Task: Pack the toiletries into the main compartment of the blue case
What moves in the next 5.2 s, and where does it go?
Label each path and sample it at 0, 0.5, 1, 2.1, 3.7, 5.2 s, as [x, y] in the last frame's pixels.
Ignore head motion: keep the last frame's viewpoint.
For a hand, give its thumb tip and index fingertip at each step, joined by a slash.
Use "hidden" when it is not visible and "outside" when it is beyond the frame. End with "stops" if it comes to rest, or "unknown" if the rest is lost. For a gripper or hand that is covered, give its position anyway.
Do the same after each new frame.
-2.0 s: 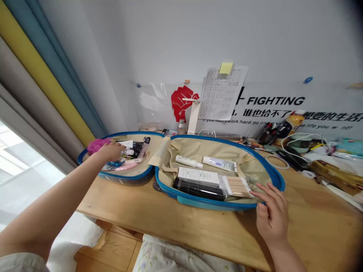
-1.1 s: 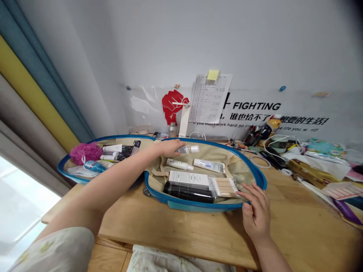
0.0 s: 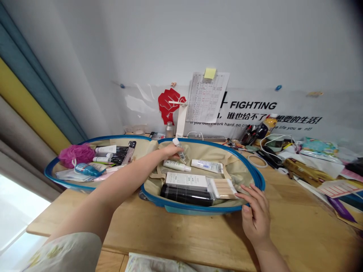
clear bottle with white cap: [179, 149] [179, 157] [180, 162] [181, 163] stops
blue bottle: [87, 170] [87, 170] [87, 170] [87, 170] [100, 150] [209, 169]
left hand: [185, 148]/[184, 149] [182, 148]/[180, 149] [179, 156]/[177, 154] [177, 162]/[176, 158] [101, 158]/[100, 149] [206, 173]/[205, 166]

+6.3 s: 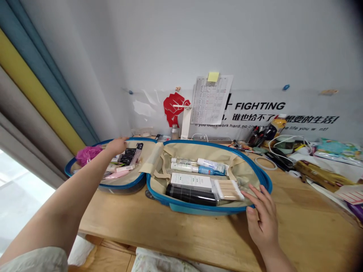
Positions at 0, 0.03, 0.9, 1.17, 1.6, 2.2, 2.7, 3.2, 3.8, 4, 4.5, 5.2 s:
white tube: hidden hidden [118, 146] [139, 131] [184, 164] [185, 170] [180, 171] stops
small peach and white box: hidden hidden hidden hidden hidden hidden hidden [129, 168] [137, 152] [168, 145] hidden hidden
left hand: [133, 146]/[131, 140] [129, 147]/[127, 142] [123, 151]/[120, 147] [137, 135]/[137, 133] [182, 164]/[185, 163] [180, 173]/[184, 169] [162, 162]/[167, 160] [120, 169]/[129, 166] [136, 156]/[138, 151] [165, 149]/[165, 143] unknown

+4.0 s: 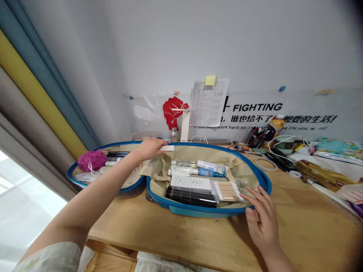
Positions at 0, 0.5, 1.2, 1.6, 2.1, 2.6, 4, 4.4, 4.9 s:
small peach and white box: [167, 148] hidden hidden [180, 159] stops
pale pink bottle: [109, 171] [109, 171] [109, 171] [109, 171] [112, 172] [112, 172] [184, 167] [184, 167] [180, 167]

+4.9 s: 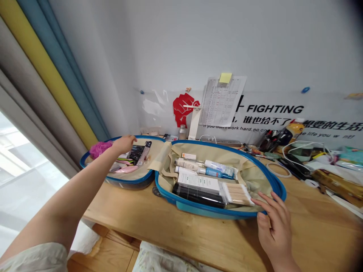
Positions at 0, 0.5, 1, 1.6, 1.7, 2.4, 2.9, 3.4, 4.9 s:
small white bottle: hidden hidden hidden [122, 156] [122, 156] [122, 156] [122, 156] [126, 152] [188, 156]
left hand: [138, 144]/[137, 141] [127, 154]/[126, 150] [129, 153]/[128, 149] [184, 157]/[186, 152] [186, 160]/[188, 155] [185, 150]/[185, 146] [127, 154]/[127, 152] [129, 153]/[128, 150] [178, 143]/[184, 142]

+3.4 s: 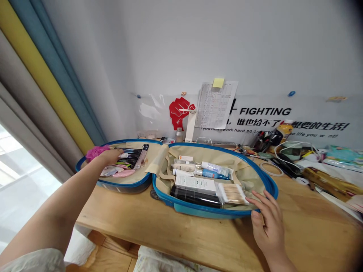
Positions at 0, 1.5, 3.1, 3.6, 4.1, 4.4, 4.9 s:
small white bottle: [123, 156] [185, 158] stops
slim green and pink packet: hidden hidden [123, 165] [123, 162] [146, 149] [187, 170] [193, 180]
left hand: [126, 157]/[125, 154] [175, 146]/[181, 145] [123, 166]/[122, 163] [123, 165]/[122, 162] [142, 148]/[146, 147] [178, 171]/[186, 164] [184, 180]/[191, 174]

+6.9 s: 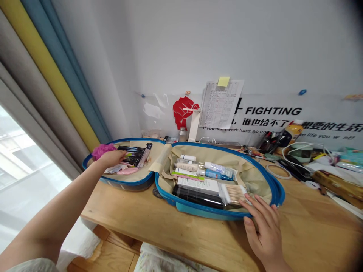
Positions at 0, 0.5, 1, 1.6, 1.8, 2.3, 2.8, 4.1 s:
slim green and pink packet: [124, 159] [187, 171] [194, 183] [191, 181] stops
slim green and pink packet: hidden hidden hidden hidden hidden hidden [128, 159] [193, 178]
left hand: [128, 158]/[126, 157] [183, 171]/[183, 168] [188, 185]/[191, 178] [188, 174]/[189, 167] [157, 151]/[160, 150] [126, 165]/[125, 162] [128, 158]/[125, 159] [188, 180]/[190, 175]

